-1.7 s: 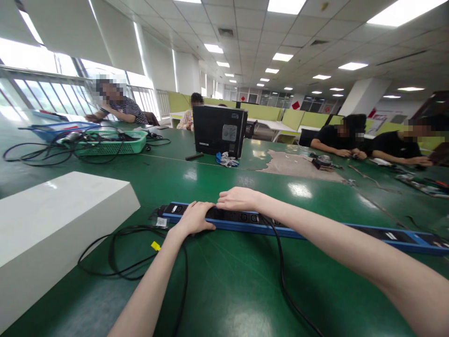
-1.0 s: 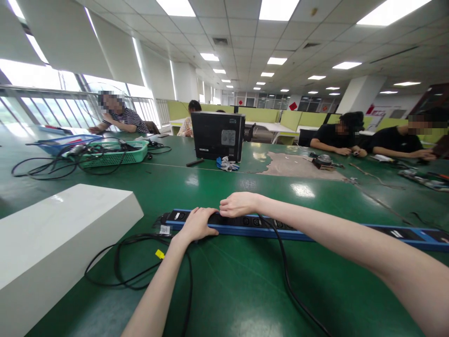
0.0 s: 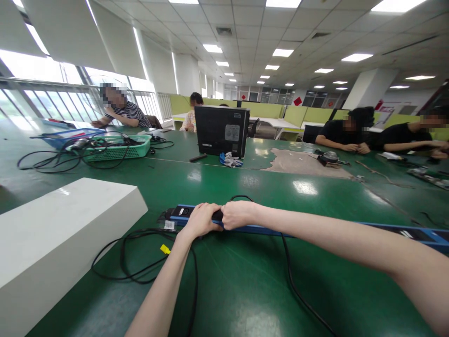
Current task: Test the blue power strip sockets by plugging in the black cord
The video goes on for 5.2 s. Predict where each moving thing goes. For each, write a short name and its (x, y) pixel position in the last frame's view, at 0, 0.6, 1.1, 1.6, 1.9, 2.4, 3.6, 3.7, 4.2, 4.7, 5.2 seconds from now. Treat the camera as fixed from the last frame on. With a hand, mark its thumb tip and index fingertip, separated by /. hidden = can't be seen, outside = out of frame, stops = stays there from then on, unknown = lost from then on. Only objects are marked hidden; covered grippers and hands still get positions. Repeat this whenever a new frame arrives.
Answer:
thick black power cord with plug: (288, 262) (289, 260) (290, 262) (290, 259) (286, 251) (296, 259) (314, 252) (315, 251) (327, 270) (317, 260) (376, 333)
left hand: (223, 228)/(224, 213) (232, 226)/(228, 211) (233, 227)/(231, 211) (234, 226)/(232, 211) (234, 226)/(232, 209) (250, 230)/(248, 205) (234, 209)/(236, 204) (233, 213)/(234, 205) (248, 218)/(247, 207) (247, 217)/(246, 211) (243, 230)/(238, 211)
right hand: (228, 222)/(235, 224) (230, 211)/(229, 212) (230, 212)/(229, 213) (233, 206)/(230, 207) (243, 192)/(239, 191) (285, 185)/(275, 182) unknown

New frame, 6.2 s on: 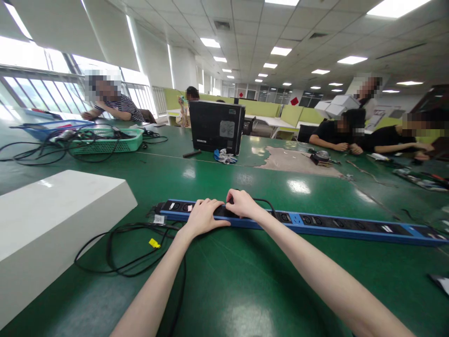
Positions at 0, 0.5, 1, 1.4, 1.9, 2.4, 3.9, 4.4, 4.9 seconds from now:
thick black power cord with plug: (272, 207) (275, 210) (288, 236) (294, 242) (294, 241) (245, 184) (299, 261) (306, 258) (296, 259)
right hand: (229, 204)/(229, 202) (230, 206)/(229, 204) (229, 203)/(230, 202) (231, 201)/(230, 201) (230, 199)/(229, 201) (241, 188)/(239, 189) (263, 202)/(261, 204) (263, 205)/(259, 205) (280, 199)/(276, 198)

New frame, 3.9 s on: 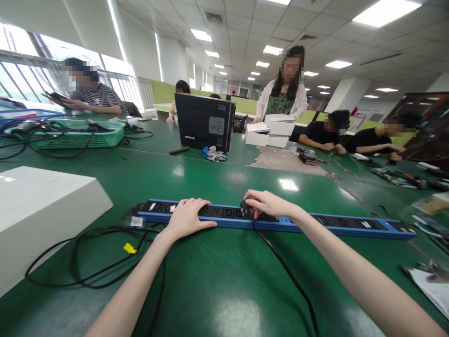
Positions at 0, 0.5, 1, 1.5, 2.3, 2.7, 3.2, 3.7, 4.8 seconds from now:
thick black power cord with plug: (283, 263) (290, 260) (279, 261) (295, 253) (274, 273) (271, 276) (272, 276) (273, 277) (283, 271)
left hand: (216, 223)/(212, 205) (216, 223)/(212, 205) (215, 222)/(211, 205) (301, 267)/(308, 258) (232, 221)/(232, 203) (232, 222)/(231, 204) unknown
right hand: (248, 202)/(246, 204) (248, 205)/(245, 204) (265, 199)/(262, 197) (289, 197)/(281, 197) (257, 210)/(258, 209) (252, 211)/(254, 209) (251, 213)/(252, 209) (251, 212)/(253, 208) (269, 214)/(263, 211)

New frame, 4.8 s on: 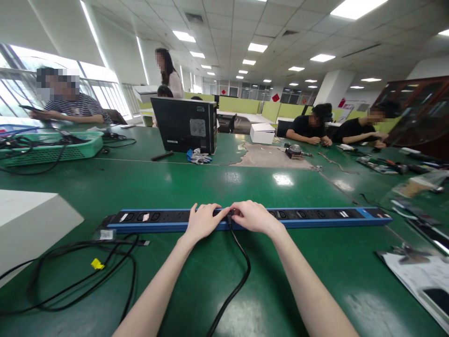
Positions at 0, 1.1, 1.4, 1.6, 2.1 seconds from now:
thick black power cord with plug: (248, 271) (247, 269) (245, 272) (245, 268) (244, 258)
right hand: (236, 215)/(232, 212) (228, 210)/(230, 210) (228, 213)/(230, 211) (228, 210)/(230, 210) (243, 184)/(244, 181)

